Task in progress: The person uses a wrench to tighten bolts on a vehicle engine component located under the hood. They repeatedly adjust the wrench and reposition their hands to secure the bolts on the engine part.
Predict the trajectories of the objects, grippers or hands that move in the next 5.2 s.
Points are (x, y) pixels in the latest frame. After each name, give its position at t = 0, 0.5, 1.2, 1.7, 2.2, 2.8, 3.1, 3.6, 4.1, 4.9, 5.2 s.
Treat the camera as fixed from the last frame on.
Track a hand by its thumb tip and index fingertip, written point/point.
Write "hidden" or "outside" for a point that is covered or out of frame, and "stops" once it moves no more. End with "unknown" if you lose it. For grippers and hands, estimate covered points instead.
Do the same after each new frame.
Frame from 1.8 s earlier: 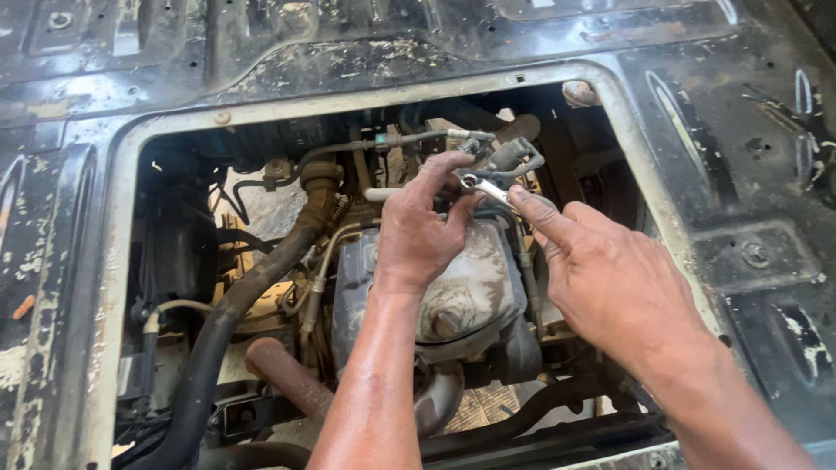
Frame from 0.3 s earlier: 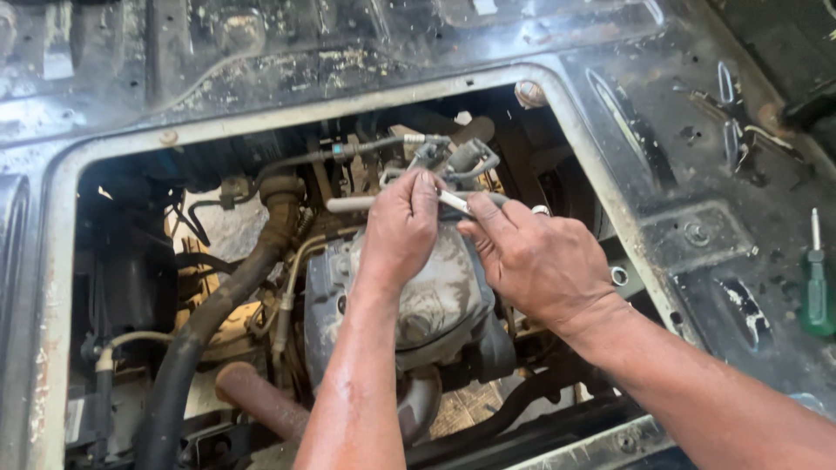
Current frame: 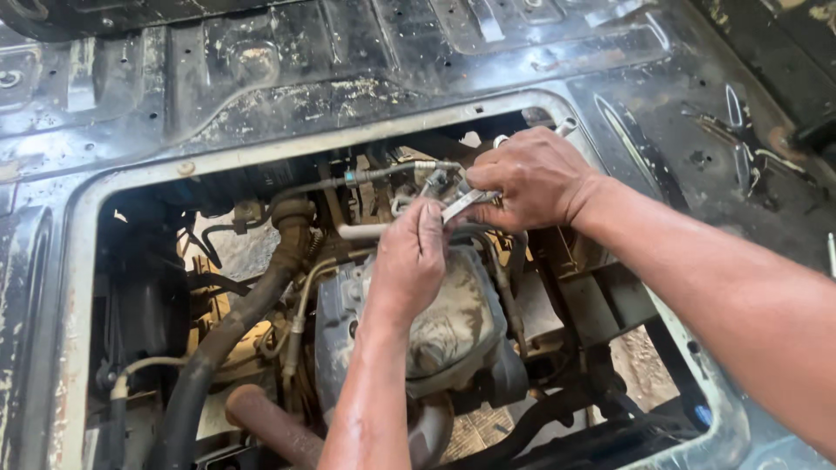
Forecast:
silver ring wrench: (499, 176) (512, 176) (523, 180) (465, 220) (467, 203) (469, 199) (467, 206) (476, 194) (472, 198) (461, 203) (457, 202)
left hand: (437, 205)/(447, 225) (448, 233)/(447, 211) (451, 237)/(442, 213) (437, 237)/(427, 214) (440, 240)/(429, 222) (444, 241)/(431, 224) (450, 246)/(429, 215) (445, 237)/(436, 224) (444, 240)/(422, 224) (441, 249)/(431, 214) (443, 250)/(439, 229)
right hand: (464, 217)/(491, 191) (471, 196)/(479, 183) (471, 174)/(513, 202) (411, 226)/(436, 207) (429, 234)/(429, 215) (443, 223)/(431, 207) (438, 224)/(428, 209) (437, 224)/(429, 209) (431, 223)/(424, 209) (434, 218)/(425, 204) (431, 217)/(422, 192)

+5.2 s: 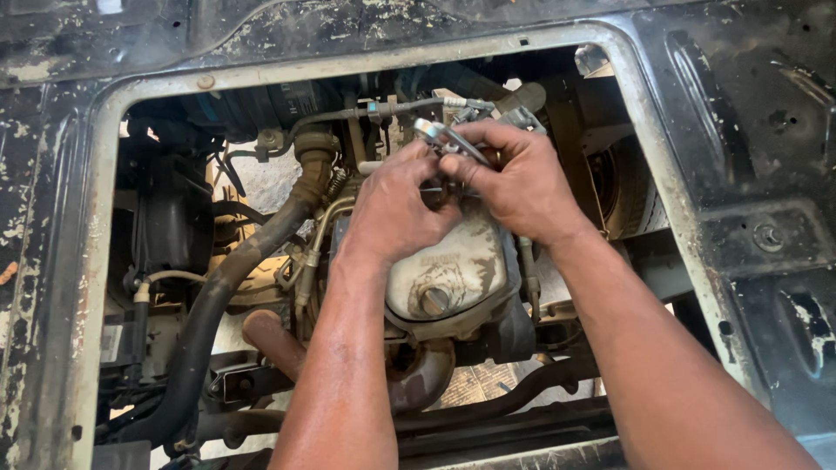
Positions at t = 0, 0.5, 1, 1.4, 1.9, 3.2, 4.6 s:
silver ring wrench: (478, 157) (492, 122) (526, 115) (526, 108) (515, 161) (522, 204) (538, 161)
left hand: (456, 206)/(455, 184) (454, 203)/(437, 188) (621, 201)/(645, 166) (753, 197)/(760, 161) (353, 204)/(337, 206) (338, 175)/(345, 176) (384, 165)/(385, 172)
right hand: (447, 169)/(442, 141) (467, 138)/(451, 117) (517, 133)/(519, 133) (522, 120)/(535, 121) (489, 173)/(502, 183) (464, 182)/(497, 215) (562, 92)/(536, 105)

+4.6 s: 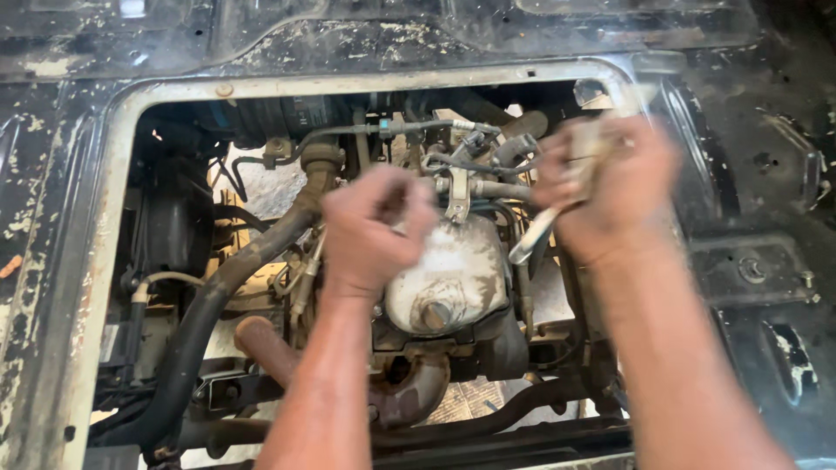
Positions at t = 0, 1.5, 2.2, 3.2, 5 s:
silver ring wrench: (572, 189) (488, 191) (422, 244) (403, 284) (411, 163)
left hand: (423, 185)/(422, 191) (354, 232)/(365, 211) (356, 232)/(359, 210) (356, 234)/(365, 209) (346, 214)/(347, 196)
right hand: (600, 125)/(574, 135) (560, 110)/(444, 169) (394, 248)/(384, 222) (398, 307)/(411, 257) (456, 79)/(476, 90)

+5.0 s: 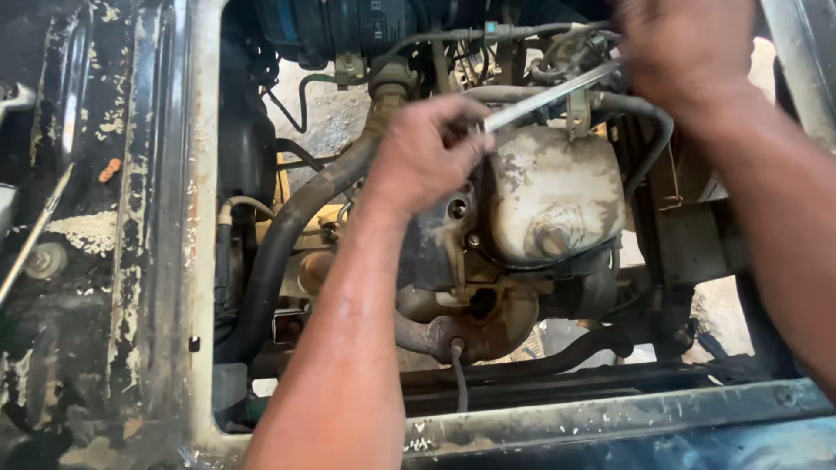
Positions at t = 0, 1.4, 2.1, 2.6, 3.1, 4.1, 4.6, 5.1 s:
silver ring wrench: (555, 91) (564, 216) (574, 213) (562, 186) (530, 142) (508, 237) (579, 141) (570, 149)
left hand: (485, 142)/(485, 123) (493, 220)/(483, 213) (497, 235)/(487, 232) (511, 211)/(477, 226) (496, 234)/(483, 208) (482, 134)/(485, 94) (513, 202)/(527, 207) (532, 133)/(535, 132)
right hand: outside/(627, 17) (602, 178)/(627, 183) (623, 155)/(630, 168) (588, 111)/(605, 131) (527, 18)/(554, 17) (514, 112)/(473, 153) (683, 57)/(627, 74) (628, 139)/(608, 145)

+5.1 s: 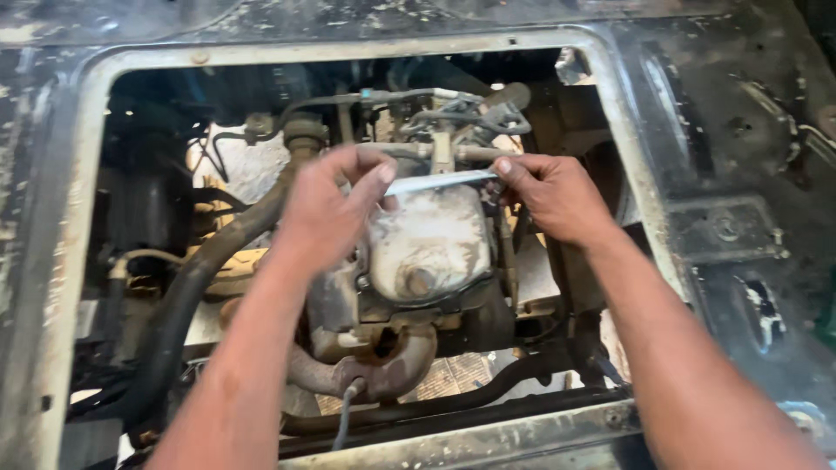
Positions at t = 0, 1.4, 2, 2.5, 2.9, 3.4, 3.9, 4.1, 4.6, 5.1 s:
silver ring wrench: (438, 181) (436, 145) (435, 150) (442, 167) (497, 235) (497, 215) (463, 179) (465, 176) (445, 219) (439, 226)
left hand: (384, 172)/(392, 170) (423, 139)/(383, 131) (416, 144)/(385, 142) (412, 169)/(373, 191) (511, 302)/(465, 258) (499, 261)/(488, 227) (429, 156)/(432, 152) (432, 153)/(436, 149) (421, 217)/(365, 211) (415, 225)/(362, 241)
right hand: (498, 168)/(487, 172) (484, 171)/(488, 158) (489, 168)/(488, 151) (497, 165)/(490, 148) (501, 162)/(484, 152) (524, 144)/(508, 153) (520, 239)/(522, 231) (518, 240)/(523, 232) (513, 247)/(517, 238) (501, 236)/(512, 222)

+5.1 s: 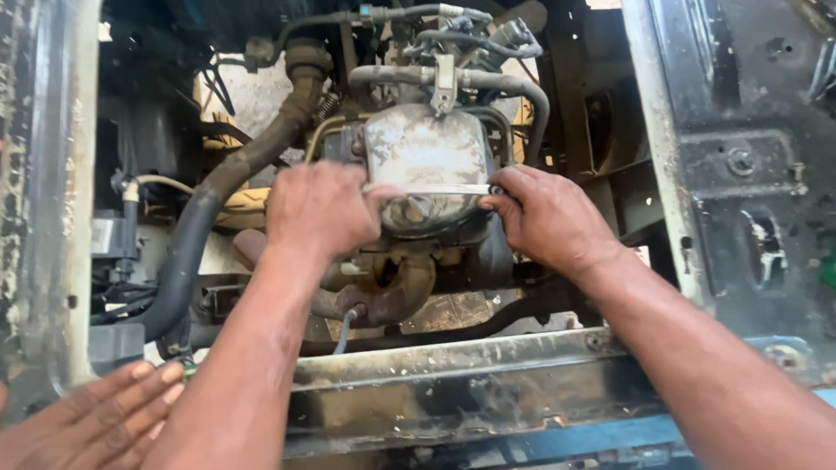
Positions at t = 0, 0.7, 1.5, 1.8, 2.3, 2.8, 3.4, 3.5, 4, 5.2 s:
silver ring wrench: (425, 189) (453, 126) (466, 116) (457, 126) (418, 194) (467, 119) (471, 116) (467, 117) (449, 159) (410, 94)
left hand: (401, 188)/(353, 204) (422, 105)/(410, 85) (436, 86)/(429, 59) (437, 98)/(416, 73) (373, 209)/(339, 217) (386, 79)/(424, 67) (404, 79)/(416, 70) (385, 91)/(391, 84) (397, 166)/(391, 198) (360, 67)/(356, 75)
right hand: (483, 199)/(495, 186) (493, 194)/(498, 185) (487, 201)/(502, 193) (486, 203)/(500, 194) (489, 195)/(491, 185) (511, 187)/(511, 175) (496, 198)/(499, 189) (496, 195)/(497, 187) (523, 150)/(511, 141) (486, 117)/(486, 114)

